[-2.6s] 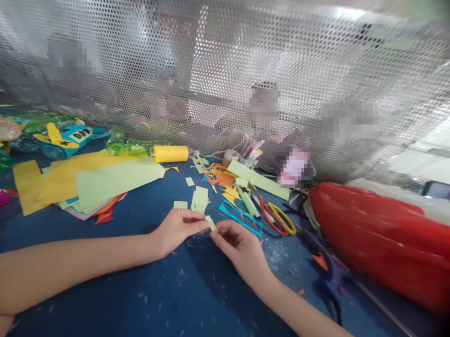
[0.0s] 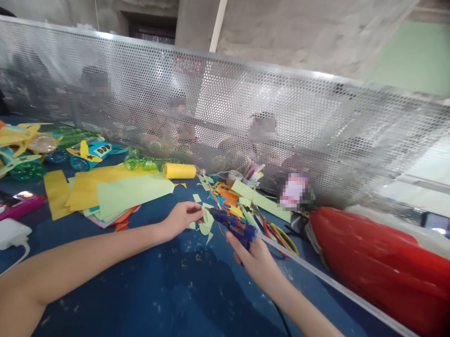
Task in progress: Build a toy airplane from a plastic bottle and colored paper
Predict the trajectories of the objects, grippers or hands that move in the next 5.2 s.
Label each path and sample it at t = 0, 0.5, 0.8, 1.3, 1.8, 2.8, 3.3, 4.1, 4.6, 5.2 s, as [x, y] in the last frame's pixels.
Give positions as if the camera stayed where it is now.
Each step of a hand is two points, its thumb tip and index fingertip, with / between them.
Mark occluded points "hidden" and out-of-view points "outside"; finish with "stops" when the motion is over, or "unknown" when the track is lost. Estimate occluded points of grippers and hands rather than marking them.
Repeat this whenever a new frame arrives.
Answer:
dark blue hot glue gun: [238, 227] [235, 228] [233, 228] [233, 229] [232, 229] [231, 231] [294, 250] [331, 279] [325, 282] [325, 282]
narrow folded light green paper strip: [205, 215] [205, 216] [205, 217] [205, 217] [205, 217] [203, 213] [200, 212] [202, 216] [213, 226] [213, 229]
left hand: [207, 212]/[205, 218] [208, 214]/[206, 220] [206, 214]/[206, 220] [206, 215]/[206, 222] [207, 213]/[205, 222] [203, 208]/[203, 213] [203, 209]/[204, 209] [204, 214]/[206, 214] [212, 225]/[214, 229] [213, 229]/[213, 231]
right hand: [227, 235]/[227, 244] [227, 233]/[225, 233] [226, 233]/[224, 236] [225, 234]/[225, 235] [226, 234]/[224, 233] [224, 236]/[222, 235] [286, 243]/[273, 254] [314, 270]/[341, 300] [209, 235]/[216, 231] [214, 237]/[217, 238]

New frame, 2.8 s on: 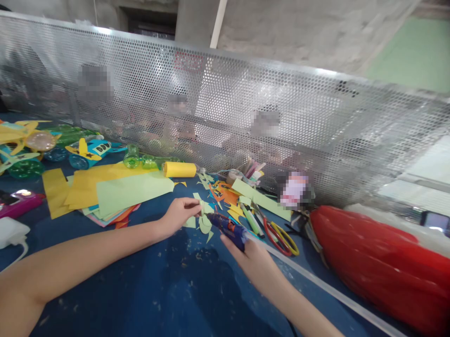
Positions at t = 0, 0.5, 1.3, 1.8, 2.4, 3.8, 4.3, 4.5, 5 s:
dark blue hot glue gun: [232, 230] [296, 249] [331, 278] [326, 281] stops
narrow folded light green paper strip: [203, 212] [201, 210] [202, 215] [213, 225] [213, 228] stops
left hand: [204, 207]/[204, 212] [203, 207]/[204, 207] [205, 213]/[206, 213] [212, 224]/[214, 227] [214, 228]/[214, 230] [215, 232]/[213, 227] [215, 232]/[213, 229] [215, 231]/[214, 231] [214, 227]/[212, 226]
right hand: [224, 235]/[223, 234] [287, 242]/[273, 252] [314, 268]/[341, 298] [209, 234]/[216, 230] [214, 236]/[217, 237] [217, 234]/[217, 236] stops

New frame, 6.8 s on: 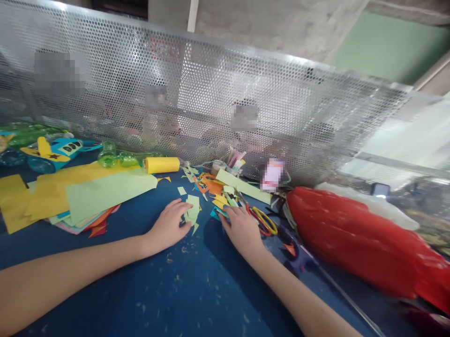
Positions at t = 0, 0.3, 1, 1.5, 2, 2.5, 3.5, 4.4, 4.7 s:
small light green paper square: hidden [175, 220] [185, 217] [198, 228] [201, 229] [196, 229] [197, 228] [197, 224] [196, 224]
left hand: [187, 220]/[193, 207] [177, 210]/[186, 205] [186, 213]/[195, 203] [200, 227]/[204, 218] [194, 235]/[196, 234] [193, 235]/[192, 237] [191, 235]/[195, 235] [193, 221]/[193, 222] [192, 219]/[192, 218]
right hand: [222, 213]/[223, 215] [219, 215]/[218, 216] [221, 212]/[221, 218] [205, 223]/[206, 225] [206, 224]/[208, 226] [202, 236]/[200, 239] [203, 233]/[201, 234] [204, 226]/[201, 226] [203, 227]/[204, 231]

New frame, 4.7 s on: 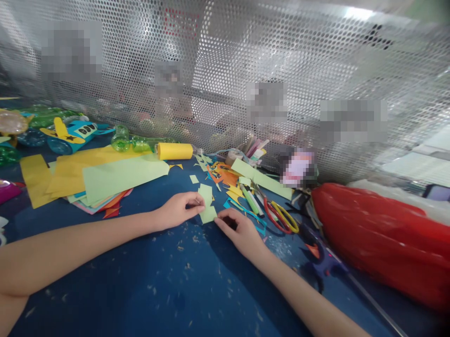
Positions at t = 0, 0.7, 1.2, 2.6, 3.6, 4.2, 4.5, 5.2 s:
left hand: [205, 209]/[204, 208] [204, 206]/[211, 209] [206, 213]/[205, 212] [208, 220]/[207, 214] [205, 215]/[208, 213] [206, 217]/[208, 212] stops

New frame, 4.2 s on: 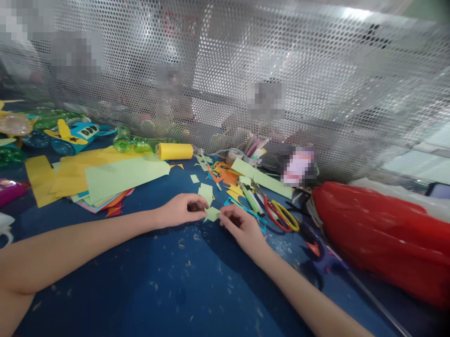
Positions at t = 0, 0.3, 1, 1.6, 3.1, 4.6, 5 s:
left hand: [206, 215]/[208, 210] [207, 215]/[212, 205] [206, 218]/[209, 211] [207, 224]/[205, 225] [206, 222]/[204, 224] [208, 222]/[208, 224] [208, 220]/[208, 222]
right hand: [220, 215]/[219, 215] [221, 217]/[220, 213] [217, 219]/[217, 217] [212, 226]/[212, 229] [214, 223]/[213, 226] stops

